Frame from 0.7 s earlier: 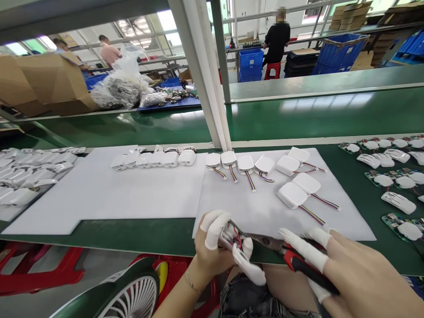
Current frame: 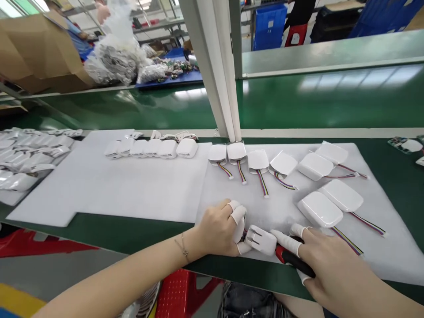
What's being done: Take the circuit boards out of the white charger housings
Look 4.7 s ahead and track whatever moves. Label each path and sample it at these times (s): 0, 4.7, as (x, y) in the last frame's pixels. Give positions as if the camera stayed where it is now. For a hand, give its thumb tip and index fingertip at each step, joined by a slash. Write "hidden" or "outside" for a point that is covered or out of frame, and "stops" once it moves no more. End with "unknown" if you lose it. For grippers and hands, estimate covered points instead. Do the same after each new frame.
red-handled pliers: (286, 254) (365, 152)
white charger with plug cap: (245, 233) (224, 151)
left hand: (250, 235)/(247, 215) (209, 167)/(214, 171)
right hand: (313, 270)/(303, 269) (359, 159)/(365, 151)

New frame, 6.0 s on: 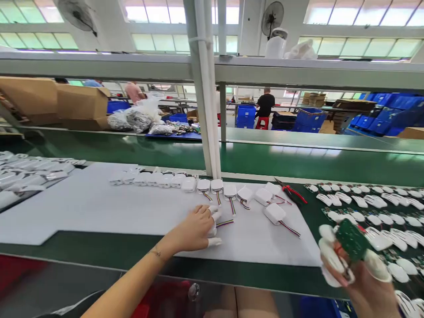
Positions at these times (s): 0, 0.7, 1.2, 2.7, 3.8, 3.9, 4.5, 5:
white charger housing with colored wires: (209, 226) (212, 221) (208, 222) (220, 236) (221, 233) stops
green circuit board with wired plug cap: hidden (256, 225) (256, 233) (246, 232) stops
left hand: (218, 233)/(220, 221) (218, 201)/(218, 207) (209, 211)/(210, 224) (234, 233)/(234, 237) (237, 233)/(239, 237) (236, 233)/(239, 237) (235, 236)/(237, 242) (234, 234)/(236, 239)

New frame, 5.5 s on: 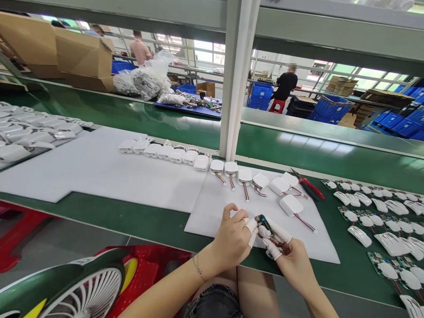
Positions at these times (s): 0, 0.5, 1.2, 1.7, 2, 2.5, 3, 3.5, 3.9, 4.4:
white charger housing with colored wires: (236, 217) (233, 217) (225, 227) (224, 228) (223, 225) (236, 226) (239, 223) (240, 221) (248, 245) (260, 264)
green circuit board with wired plug cap: (263, 227) (262, 225) (263, 235) (262, 242) (261, 236) (285, 247) (290, 237) (271, 217) (287, 253) (286, 269)
left hand: (249, 231)/(249, 239) (250, 225)/(253, 225) (243, 240)/(253, 229) (240, 246)/(250, 239) (242, 237)/(250, 229) (249, 259)/(265, 249) unknown
right hand: (260, 239)/(255, 223) (259, 237)/(254, 219) (264, 248)/(262, 235) (268, 256)/(263, 236) (265, 249)/(257, 229) (283, 257)/(282, 239) (287, 246)/(288, 219) (274, 228)/(265, 204) (288, 266)/(287, 237) (294, 279)/(279, 249)

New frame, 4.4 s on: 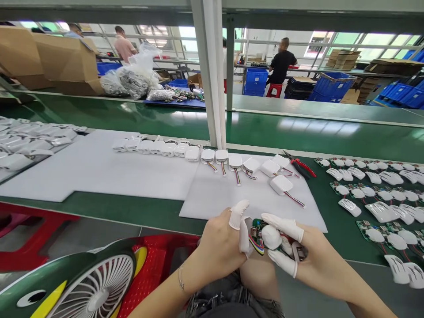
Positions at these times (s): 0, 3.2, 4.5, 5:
red-handled pliers: (298, 164) (298, 164) (265, 220) (263, 223)
white charger housing with colored wires: (245, 236) (233, 240) (226, 213) (227, 213)
green circuit board with wired plug cap: (266, 237) (232, 243) (230, 212) (231, 213)
right hand: (275, 245)/(259, 220) (253, 253)/(240, 250) (276, 234)/(260, 214) (273, 233)/(265, 224)

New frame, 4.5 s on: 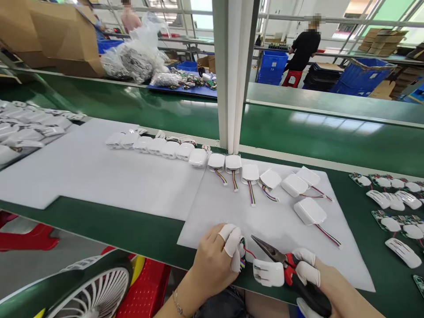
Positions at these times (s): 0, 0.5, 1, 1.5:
red-handled pliers: (290, 268) (288, 273) (292, 273) (287, 243)
right hand: (307, 296)/(287, 265) (304, 296)/(293, 282) (310, 302)/(302, 298) (288, 255)/(292, 260)

